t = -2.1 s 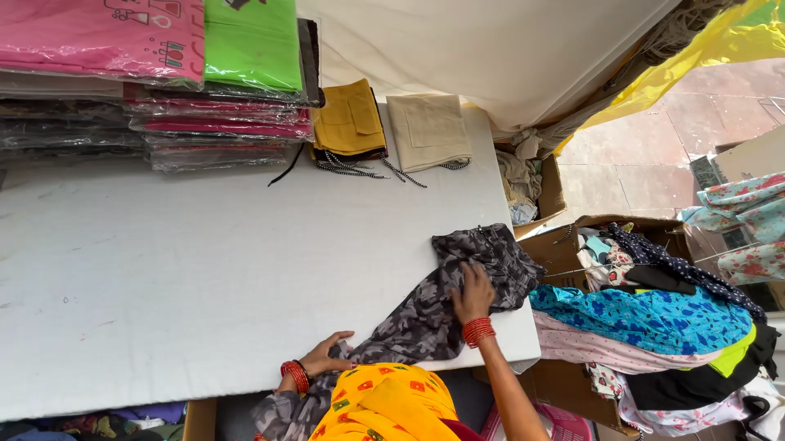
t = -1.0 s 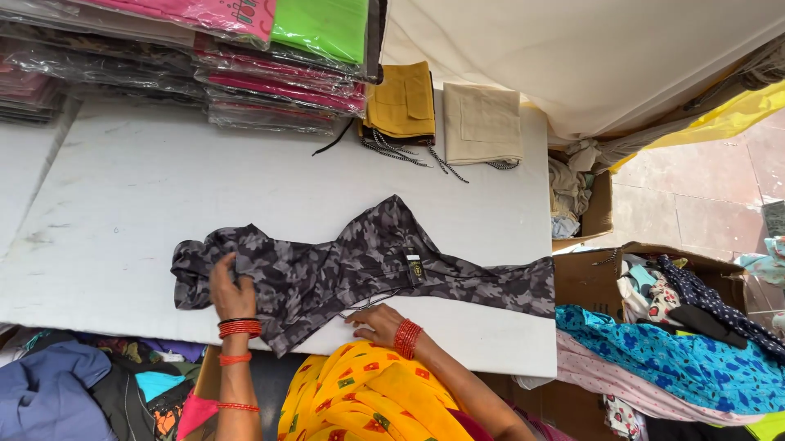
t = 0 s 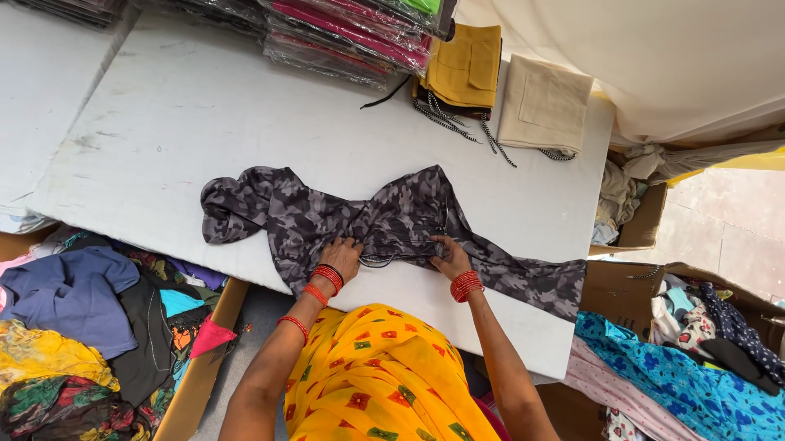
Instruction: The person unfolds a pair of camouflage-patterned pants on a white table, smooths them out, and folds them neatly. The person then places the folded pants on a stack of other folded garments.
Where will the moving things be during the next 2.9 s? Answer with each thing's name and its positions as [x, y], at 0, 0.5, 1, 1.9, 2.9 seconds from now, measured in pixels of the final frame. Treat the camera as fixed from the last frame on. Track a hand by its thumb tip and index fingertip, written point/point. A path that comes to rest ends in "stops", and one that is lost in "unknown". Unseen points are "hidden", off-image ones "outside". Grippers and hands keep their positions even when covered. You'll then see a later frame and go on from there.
grey camouflage pants: [386, 227] [418, 243] [419, 242] [545, 257] [416, 238]
left hand: [351, 261]/[357, 244] [412, 264]/[401, 266] [443, 271]/[434, 283] [461, 198]/[513, 137] [359, 188]/[367, 182]
right hand: [430, 260]/[431, 239] [462, 221]/[486, 190] [425, 280]/[452, 243] [686, 237]/[738, 155] [489, 197]/[487, 204]

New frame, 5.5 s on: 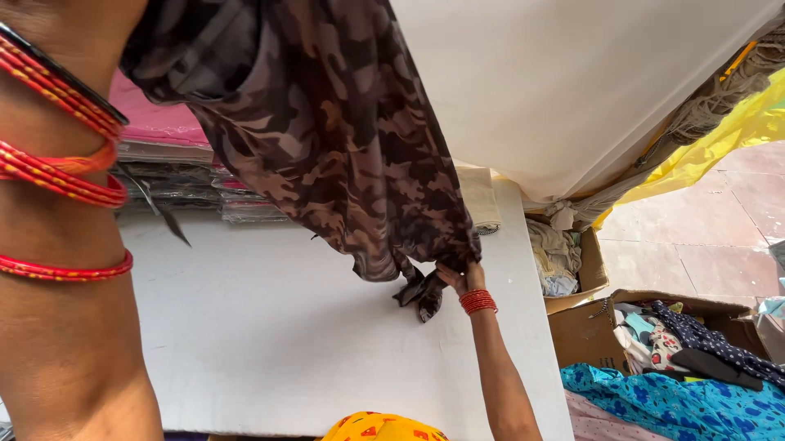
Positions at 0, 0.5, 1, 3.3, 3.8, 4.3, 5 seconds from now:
grey camouflage pants: [331, 135] [321, 144] [296, 157] outside [101, 412] [301, 259] [337, 296]
right hand: [465, 254]/[458, 250] [464, 259]/[480, 247] [343, 281]/[344, 273] [282, 430]/[225, 408] [328, 314]/[320, 306] [530, 295]/[535, 289] [535, 314]/[546, 323]

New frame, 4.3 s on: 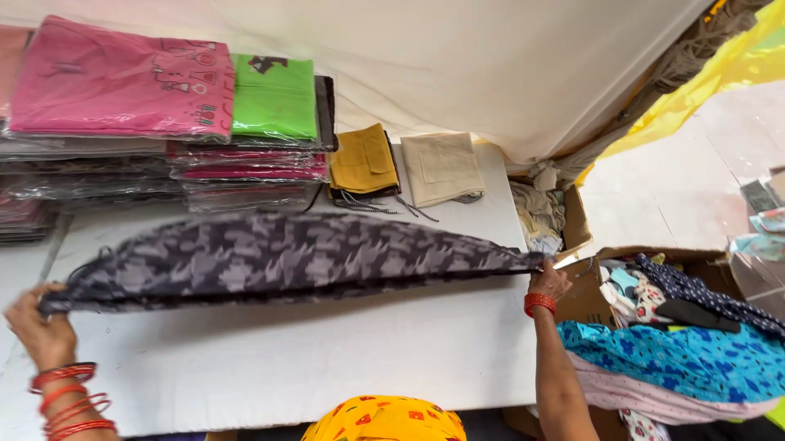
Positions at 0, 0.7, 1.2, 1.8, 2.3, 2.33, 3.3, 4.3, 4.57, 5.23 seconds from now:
grey camouflage pants: [300, 260] [340, 291] [356, 323] [356, 323] [357, 330] [357, 330] [364, 308] [346, 330] [342, 336] [350, 327]
left hand: [60, 311]/[60, 301] [184, 354]/[141, 371] [181, 393]/[147, 379] [219, 332]/[205, 313] [294, 291]/[295, 286] [293, 288]/[294, 284] [264, 377]/[243, 368] [156, 422]/[112, 436] [148, 422]/[110, 430] [216, 418]/[214, 398]
right hand: [534, 269]/[538, 263] [537, 286]/[548, 293] [565, 304]/[575, 305] [558, 285]/[566, 273] [535, 277]/[528, 260] [534, 275]/[530, 261] [525, 271]/[534, 253] [561, 304]/[570, 310] [562, 319]/[573, 323] [570, 298]/[581, 293]

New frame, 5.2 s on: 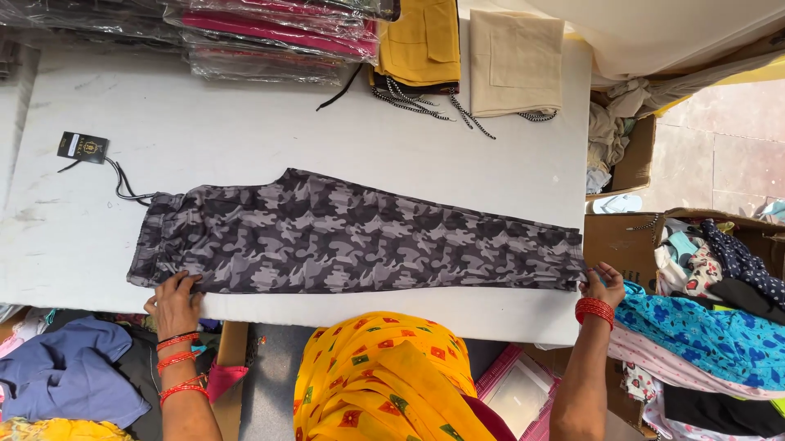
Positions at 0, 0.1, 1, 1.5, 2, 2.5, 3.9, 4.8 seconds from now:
grey camouflage pants: [350, 239] [348, 239] [343, 199] [335, 196] [343, 207] [321, 197] [298, 199] [298, 199]
left hand: [196, 297]/[194, 277] [191, 294]/[187, 282] [298, 189]/[279, 167] [270, 235]/[249, 218] [271, 236]/[252, 216] [309, 173]/[305, 167] [175, 204]/[156, 208] [247, 220]/[223, 199]
right hand: [588, 267]/[601, 264] [590, 265]/[600, 260] [470, 206]/[495, 178] [512, 232]/[527, 211] [571, 224]/[596, 214] [469, 225]/[490, 207] [472, 219]/[493, 202] [473, 212]/[494, 196]

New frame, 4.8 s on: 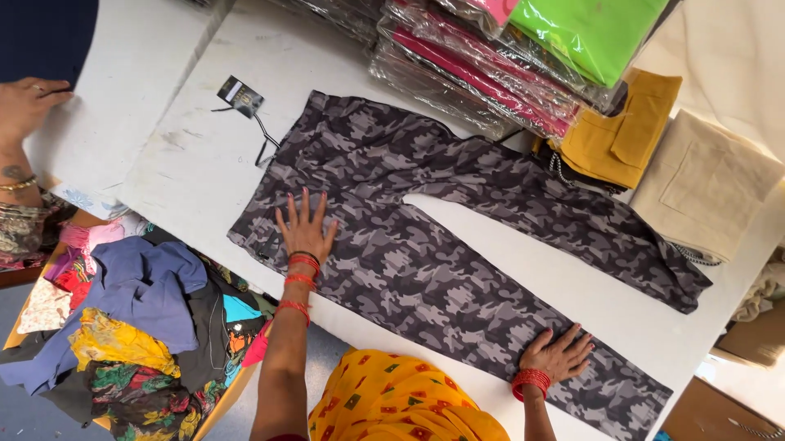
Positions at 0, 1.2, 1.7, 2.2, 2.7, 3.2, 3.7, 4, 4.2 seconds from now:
grey camouflage pants: [390, 227] [378, 227] [384, 214] [370, 197] [371, 207] [403, 179] [402, 183] [399, 235] [402, 263]
left hand: [338, 222]/[327, 194] [349, 286]/[339, 256] [359, 276]/[348, 249] [279, 226]/[257, 206] [293, 193]/[283, 179] [334, 137]/[359, 104] [326, 113]/[339, 101] [304, 105]/[308, 99] [254, 159]/[255, 155]
right hand: [550, 329]/[581, 325] [621, 402]/[659, 406] [608, 384]/[654, 400] [560, 361]/[592, 365] [553, 382]/[579, 381] [625, 281]/[646, 260] [664, 299]/[671, 296] [713, 296]/[713, 293] [732, 323]/[733, 319]

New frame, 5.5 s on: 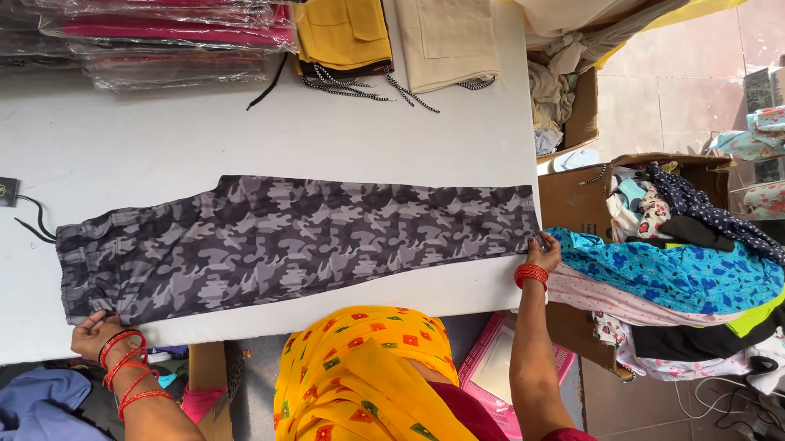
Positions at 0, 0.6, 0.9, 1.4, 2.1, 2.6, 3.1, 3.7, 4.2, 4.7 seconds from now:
grey camouflage pants: [294, 239] [303, 236] [313, 233] [310, 229] [308, 223] [292, 223] [291, 222] [293, 222] [298, 225] [290, 225]
left hand: [112, 315]/[95, 314] [129, 300]/[97, 293] [315, 221]/[305, 197] [298, 174]/[292, 146] [279, 211]/[244, 189] [154, 212]/[138, 196] [151, 208]/[128, 185] [122, 279]/[102, 282] [113, 249]/[71, 243] [121, 287]/[64, 302]
right hand: [532, 237]/[544, 232] [534, 233]/[548, 227] [347, 257]/[351, 222] [515, 181]/[531, 160] [433, 206]/[453, 180] [473, 198]/[502, 194] [469, 198]/[497, 191] [468, 198]/[496, 190] [466, 200]/[494, 193] [497, 232]/[515, 212]

